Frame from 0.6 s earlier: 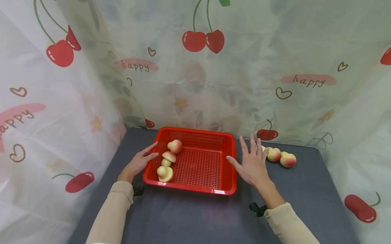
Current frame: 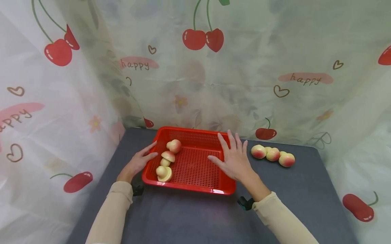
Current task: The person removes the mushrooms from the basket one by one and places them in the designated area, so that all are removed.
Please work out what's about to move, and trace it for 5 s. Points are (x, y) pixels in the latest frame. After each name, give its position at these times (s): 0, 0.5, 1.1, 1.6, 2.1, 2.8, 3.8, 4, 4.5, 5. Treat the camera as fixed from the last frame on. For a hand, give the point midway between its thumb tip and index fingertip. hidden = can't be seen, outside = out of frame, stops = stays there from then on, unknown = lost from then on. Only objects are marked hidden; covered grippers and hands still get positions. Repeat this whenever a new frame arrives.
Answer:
cream toy mushroom with red-blushed cap: (167, 159) (167, 159) (167, 159) (167, 159) (167, 159) (166, 158) (167, 163) (168, 160) (174, 153) (181, 150)
right hand: (213, 144) (199, 147) (185, 147) (178, 146) (172, 150) (168, 153) (168, 159) (169, 156) (175, 148) (183, 146)

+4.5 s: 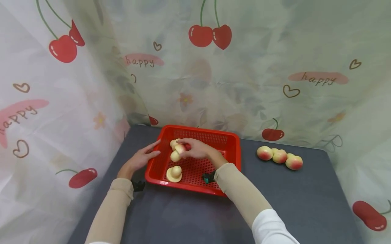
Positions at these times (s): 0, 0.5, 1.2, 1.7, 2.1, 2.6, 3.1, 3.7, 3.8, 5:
cream toy mushroom with red-blushed cap: (178, 152) (185, 150) (201, 146) (216, 146) (229, 147) (249, 151) (268, 159) (285, 169) (287, 170) (292, 173)
right hand: (179, 148) (187, 146) (202, 142) (218, 143) (232, 143) (251, 147) (270, 155) (287, 164) (288, 164) (295, 169)

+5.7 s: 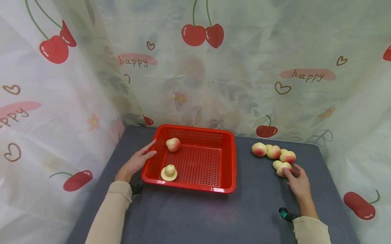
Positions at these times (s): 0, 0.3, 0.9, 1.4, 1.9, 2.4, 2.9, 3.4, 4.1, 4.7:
cream toy mushroom with red-blushed cap: (283, 168) (281, 169) (274, 170) stops
right hand: (287, 164) (287, 162) (280, 153) (262, 148) (247, 148) (234, 148) (220, 148) (210, 148) (196, 146) (186, 147)

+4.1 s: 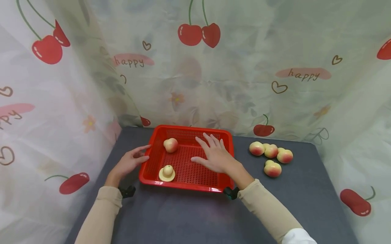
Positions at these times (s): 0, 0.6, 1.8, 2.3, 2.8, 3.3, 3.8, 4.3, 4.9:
cream toy mushroom with red-blushed cap: (167, 174) (167, 174) (167, 173) (167, 173) (168, 170) (173, 161) (182, 157) (198, 152) (218, 149)
right hand: (194, 147) (184, 147) (165, 166) (166, 169) (168, 165) (174, 156) (183, 152) (199, 149) (219, 146)

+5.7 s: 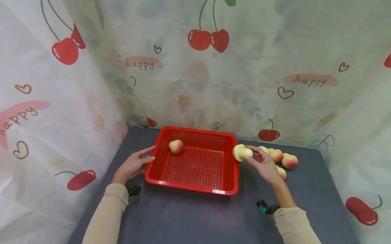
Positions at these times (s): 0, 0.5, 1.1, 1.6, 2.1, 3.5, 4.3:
cream toy mushroom with red-blushed cap: (243, 153) (261, 155) (279, 158) (290, 163) (296, 171) (289, 173) (287, 173)
right hand: (244, 150) (263, 153) (280, 157) (290, 162) (297, 170) (291, 175) (289, 162)

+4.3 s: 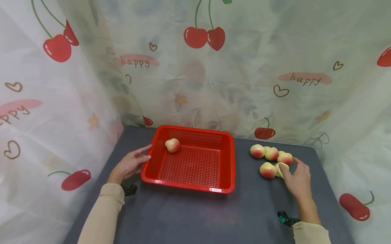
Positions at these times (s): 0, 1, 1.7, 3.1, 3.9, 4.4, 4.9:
right hand: (285, 160) (256, 147) (233, 144) (188, 138) (176, 141) (174, 141) (171, 143)

